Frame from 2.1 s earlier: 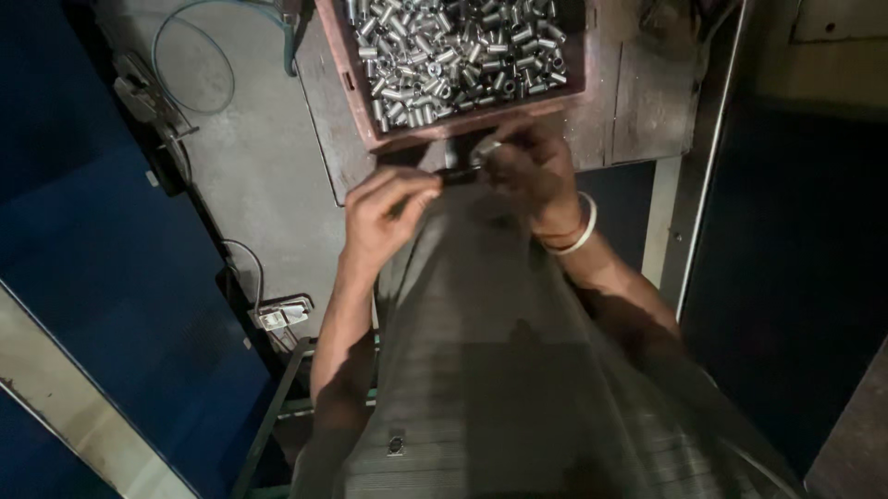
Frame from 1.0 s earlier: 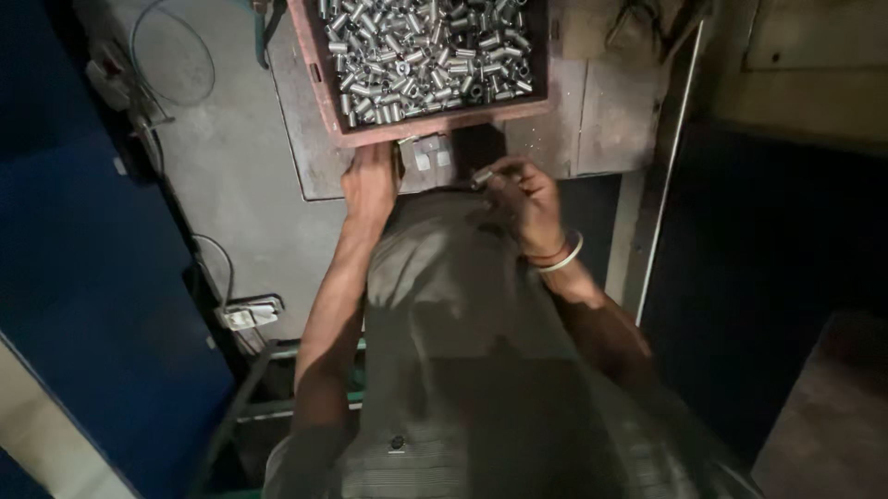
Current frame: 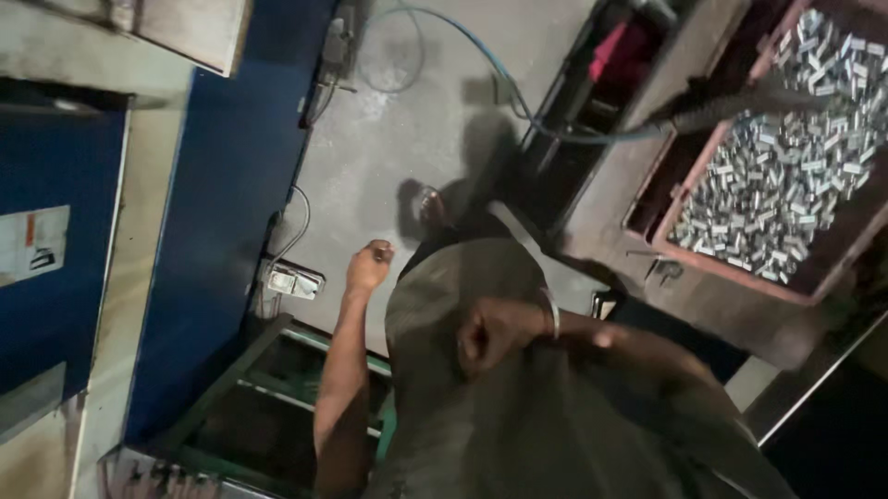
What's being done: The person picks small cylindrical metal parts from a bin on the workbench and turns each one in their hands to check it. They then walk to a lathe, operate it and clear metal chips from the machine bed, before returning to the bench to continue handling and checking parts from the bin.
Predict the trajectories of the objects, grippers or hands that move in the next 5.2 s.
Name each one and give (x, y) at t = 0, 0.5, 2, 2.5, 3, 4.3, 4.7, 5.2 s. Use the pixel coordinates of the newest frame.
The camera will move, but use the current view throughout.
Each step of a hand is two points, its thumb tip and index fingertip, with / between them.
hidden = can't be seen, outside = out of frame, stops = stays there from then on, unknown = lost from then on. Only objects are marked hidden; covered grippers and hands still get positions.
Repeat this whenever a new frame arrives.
small cylindrical metal sleeve: hidden hidden hidden hidden hidden outside outside (460, 119)
left hand: (395, 244)/(388, 239) (381, 198)/(384, 199) (385, 99)/(373, 96) (380, 101)/(374, 94) (384, 106)/(377, 100) (372, 127)/(361, 124) (332, 97)/(335, 92) (454, 119)/(455, 91)
right hand: (476, 374)/(474, 363) (530, 211)/(513, 212) unknown

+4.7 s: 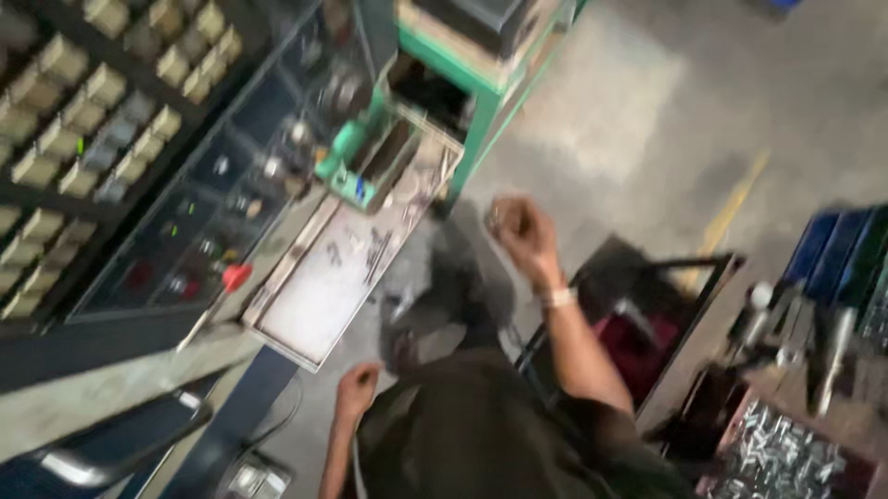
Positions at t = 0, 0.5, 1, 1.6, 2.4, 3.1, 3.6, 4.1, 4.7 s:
small cylindrical metal sleeve: (495, 218) (522, 491) outside outside outside outside outside outside outside
left hand: (381, 362)/(383, 355) outside outside outside outside outside outside outside outside
right hand: (495, 225)/(497, 202) (523, 492)/(500, 476) outside outside outside outside outside outside outside

